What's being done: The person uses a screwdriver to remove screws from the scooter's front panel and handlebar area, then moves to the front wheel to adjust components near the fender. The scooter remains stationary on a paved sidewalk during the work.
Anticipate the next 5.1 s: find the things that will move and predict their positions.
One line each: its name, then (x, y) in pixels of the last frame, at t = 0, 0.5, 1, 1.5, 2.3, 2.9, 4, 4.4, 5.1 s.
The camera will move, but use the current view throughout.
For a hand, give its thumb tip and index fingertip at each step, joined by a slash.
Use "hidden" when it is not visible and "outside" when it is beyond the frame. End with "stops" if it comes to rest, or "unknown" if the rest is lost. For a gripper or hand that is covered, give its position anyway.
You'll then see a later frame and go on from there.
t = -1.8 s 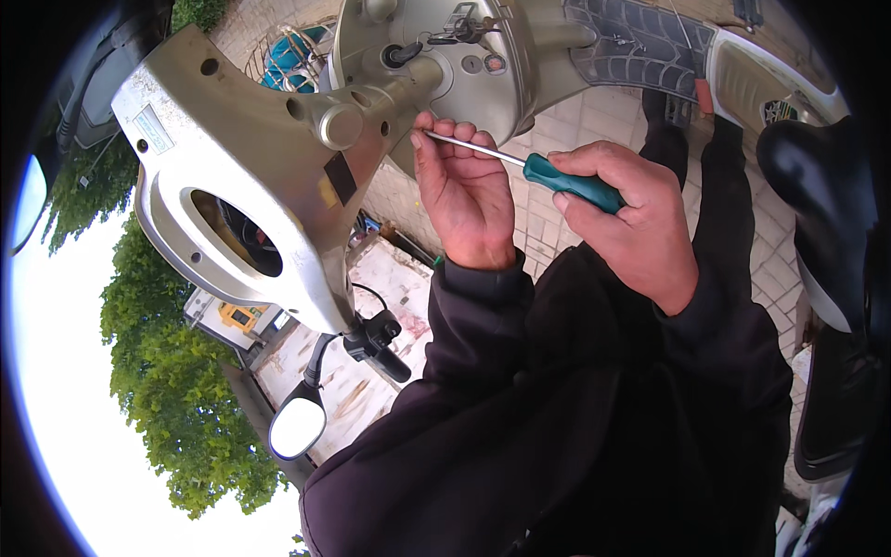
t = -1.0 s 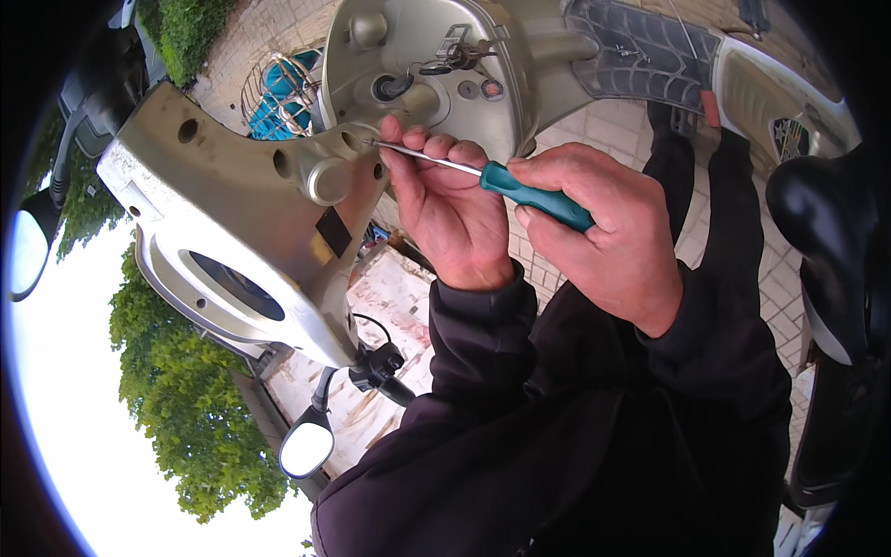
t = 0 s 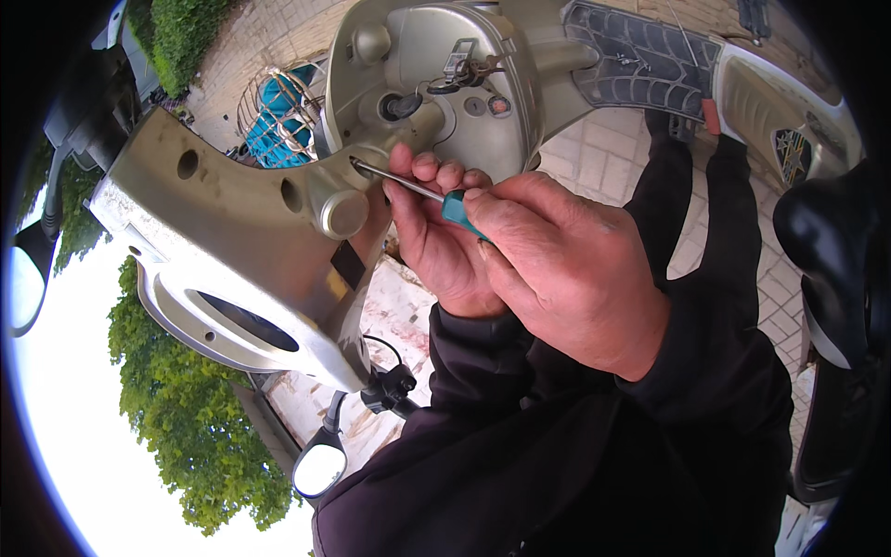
green-handled screwdriver: (455, 207) (433, 203) (447, 202) (447, 199) (464, 187) (472, 192) (478, 201) (467, 202) (449, 198)
left hand: (376, 192)/(392, 150) (381, 195)/(398, 152) (384, 197)/(407, 162) (407, 391)/(470, 329) (245, 185)/(280, 185) (266, 172)/(311, 151) (256, 172)/(301, 124) (245, 155)/(293, 117) (207, 109)/(260, 90)
right hand: (493, 240)/(479, 200) (455, 233)/(463, 202) (520, 249)/(482, 190) (507, 248)/(478, 197) (524, 235)/(497, 174) (528, 237)/(507, 181) (529, 239)/(512, 193) (502, 228)/(504, 208) (448, 179)/(479, 185)

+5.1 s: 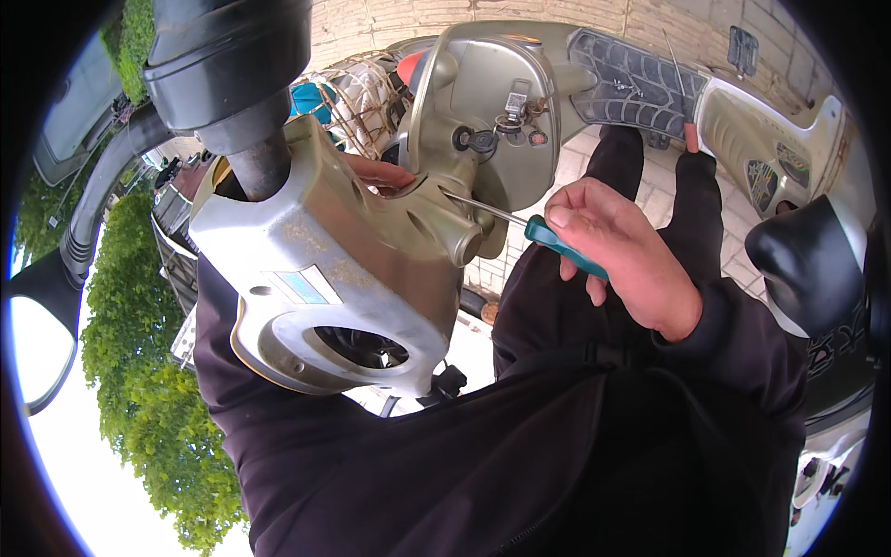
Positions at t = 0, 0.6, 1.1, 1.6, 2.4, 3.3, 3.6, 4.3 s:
green-handled screwdriver: (537, 231) (538, 232) (532, 230) (528, 205) (528, 222) (532, 231) (533, 232) (529, 238)
left hand: (269, 116)/(325, 102) (301, 110)/(360, 121) (299, 99)/(367, 123) (120, 289)/(135, 272) (488, 210)/(517, 193) (483, 215)/(520, 200) (481, 214)/(519, 198) (476, 216)/(514, 206)
right hand: (549, 221)/(552, 219) (557, 220)/(553, 218) (543, 239)/(538, 219) (537, 203)/(540, 190) (573, 270)/(572, 229) (580, 244)/(559, 253) (564, 270)/(558, 227) (558, 291)/(564, 233)

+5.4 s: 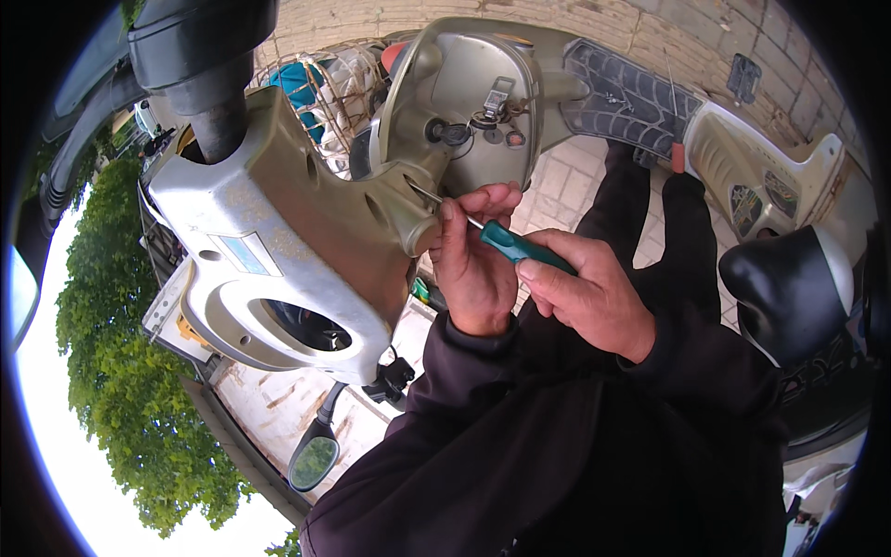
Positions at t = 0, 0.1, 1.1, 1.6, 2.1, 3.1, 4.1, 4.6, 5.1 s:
green-handled screwdriver: (494, 235) (493, 234) (494, 232) (494, 226) (570, 240) (685, 241) (683, 237) (656, 262) (607, 326)
small metal screw: hidden hidden hidden hidden hidden hidden hidden (613, 186) (560, 242)
left hand: (441, 209)/(481, 200) (442, 208)/(481, 199) (440, 204)/(478, 195) (441, 199)/(477, 189) (510, 206)/(549, 193) (624, 108)/(621, 105) (605, 122)/(603, 119) (602, 190)/(605, 187) (551, 242)/(558, 241)
right hand: (522, 269)/(516, 257) (528, 258)/(512, 267) (519, 279)/(523, 246) (518, 268)/(521, 233) (589, 282)/(599, 234) (677, 267)/(684, 257) (677, 259)/(680, 259) (663, 287)/(663, 272) (615, 345)/(620, 323)

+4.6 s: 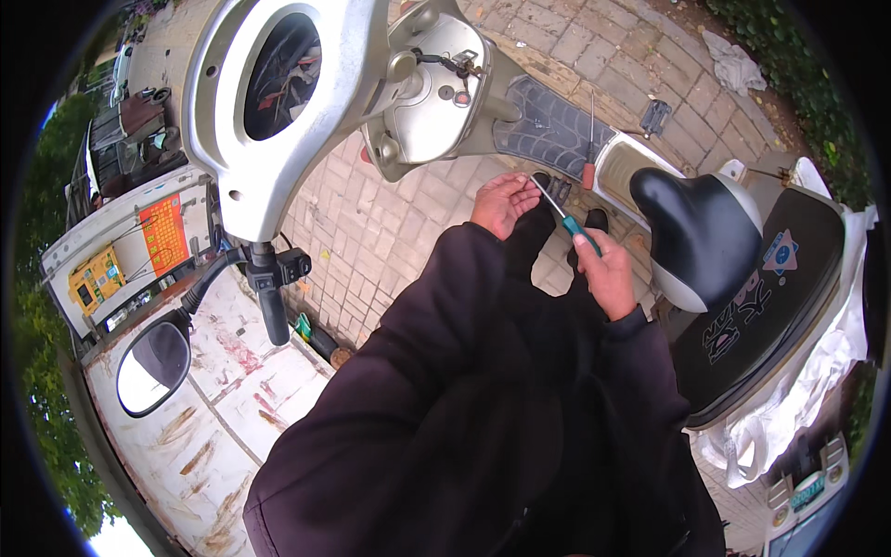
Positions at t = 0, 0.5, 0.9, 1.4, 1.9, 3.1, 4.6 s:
green-handled screwdriver: (569, 224) (523, 271) (480, 300) (475, 266) (467, 257) (418, 221) (381, 180)
small metal screw: (530, 177) (477, 209) (439, 233) (435, 212) (436, 212) (353, 153) (325, 130)
left hand: (520, 178)/(523, 178) (468, 207)/(476, 207) (432, 227)/(439, 228) (428, 209)/(434, 209) (431, 208)/(436, 209) (341, 157)/(354, 151) (323, 132)/(338, 125)
right hand: (577, 243)/(575, 239) (533, 292)/(536, 273) (486, 318)/(492, 299) (484, 284)/(482, 273) (470, 269)/(471, 264) (432, 250)/(442, 229) (408, 218)/(418, 197)

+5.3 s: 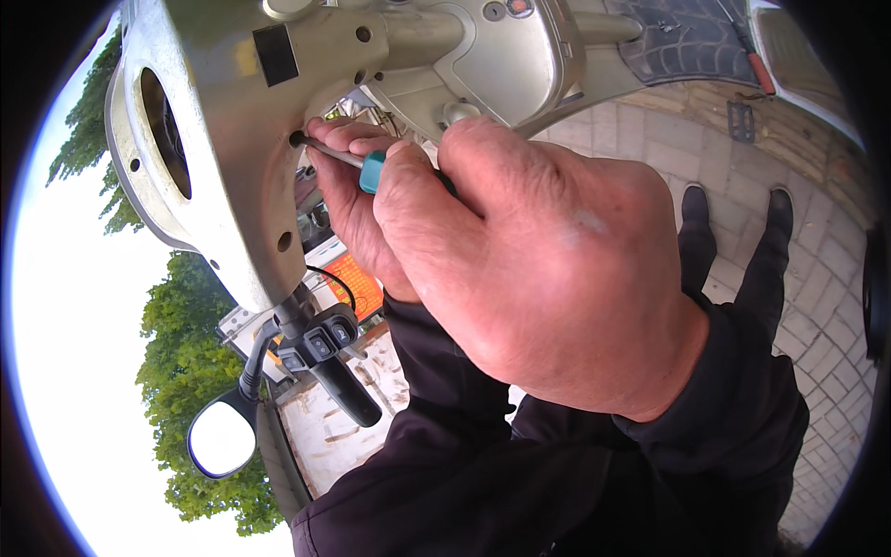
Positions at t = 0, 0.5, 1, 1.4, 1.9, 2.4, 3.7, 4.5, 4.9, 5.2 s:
green-handled screwdriver: (374, 171) (382, 128) (408, 127) (439, 131) (441, 125) (395, 161) (384, 141) (370, 160) (379, 142) (415, 145)
left hand: (301, 163)/(307, 138) (319, 133)/(349, 98) (343, 117)/(391, 84) (357, 108)/(405, 77) (348, 105)/(392, 78) (300, 139)/(342, 117) (307, 147)/(346, 119) (299, 161)/(331, 122) (313, 147)/(343, 109) (368, 127)/(413, 101)
right hand: (425, 186)/(444, 182) (424, 175)/(413, 87) (457, 184)/(459, 65) (469, 105)/(503, 155) (461, 123)/(492, 134) (406, 195)/(450, 180) (440, 180)/(503, 155) (414, 203)/(407, 114) (445, 190)/(463, 102) (431, 185)/(492, 128)

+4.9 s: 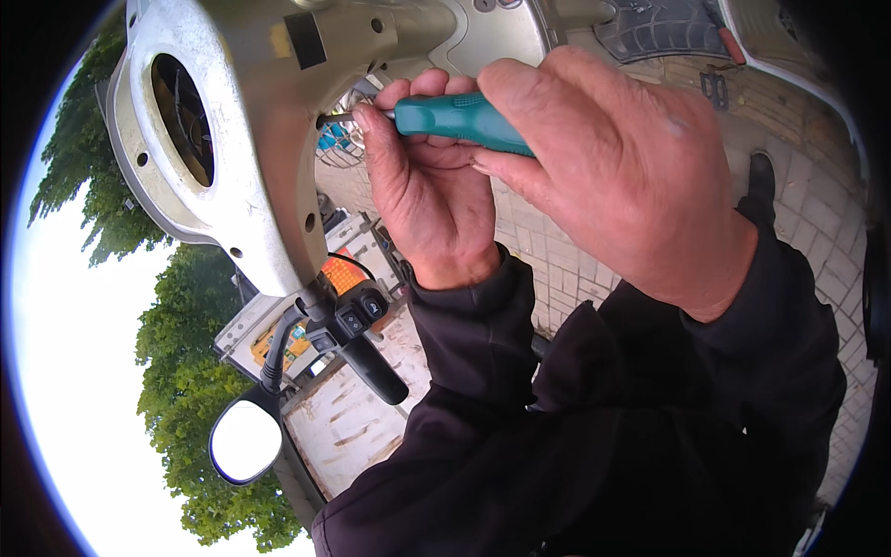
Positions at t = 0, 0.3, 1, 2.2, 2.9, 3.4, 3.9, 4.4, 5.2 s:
green-handled screwdriver: (416, 117) (447, 120) (481, 104) (473, 121) (469, 86) (467, 78) (430, 86) (403, 79) (414, 49)
left hand: (339, 129)/(374, 90) (392, 108)/(434, 83) (403, 81)/(442, 58) (401, 98)/(450, 76) (412, 80)/(449, 54) (406, 71)/(445, 49) (422, 121)/(440, 98) (342, 84)/(293, 85) (323, 35)/(290, 30)
right hand: (485, 157)/(502, 79) (480, 150)/(524, 102) (510, 126)/(525, 117) (514, 132)/(534, 155) (493, 86)/(506, 83) (474, 72)/(493, 60) (489, 81)/(518, 79) (476, 71)/(474, 24) (501, 64)/(549, 42)

